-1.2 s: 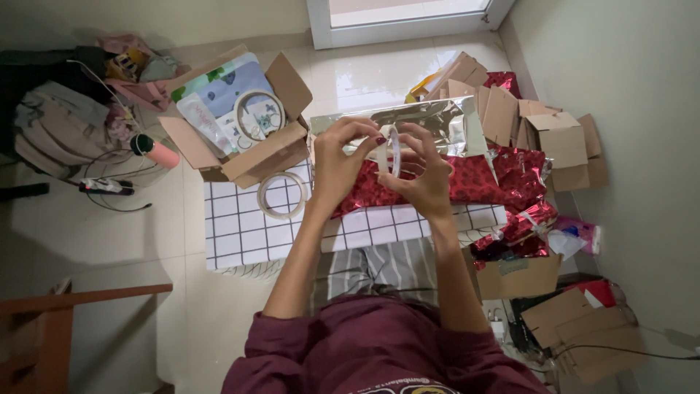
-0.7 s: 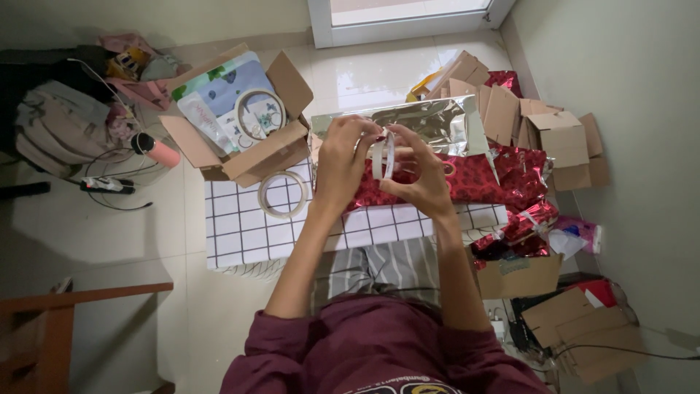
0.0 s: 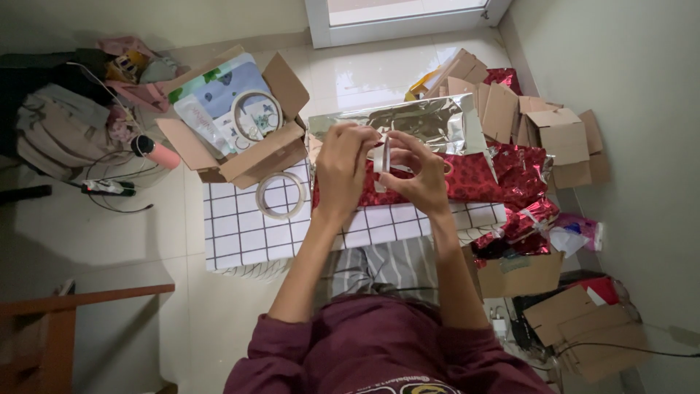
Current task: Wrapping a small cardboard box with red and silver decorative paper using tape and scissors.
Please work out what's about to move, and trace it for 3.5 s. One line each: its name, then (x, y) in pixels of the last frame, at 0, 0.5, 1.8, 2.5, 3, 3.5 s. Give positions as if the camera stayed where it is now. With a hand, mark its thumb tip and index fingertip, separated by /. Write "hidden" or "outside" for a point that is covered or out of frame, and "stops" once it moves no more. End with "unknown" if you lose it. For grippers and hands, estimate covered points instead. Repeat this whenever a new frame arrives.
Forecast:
white tape roll: (383, 162) (382, 163) (373, 167) stops
pink-handled scissors: (445, 167) (445, 167) (428, 171) (448, 161) (432, 167) (426, 166)
left hand: (377, 137)/(378, 138) (375, 138)/(379, 141) (380, 153)/(373, 127) (373, 155)/(373, 125) (374, 156)/(375, 126) (376, 159)/(382, 127)
right hand: (378, 177)/(388, 134) (374, 176)/(383, 137) (441, 181)/(432, 163) (454, 164)/(451, 147) (446, 184)/(439, 159) (436, 177)/(429, 157)

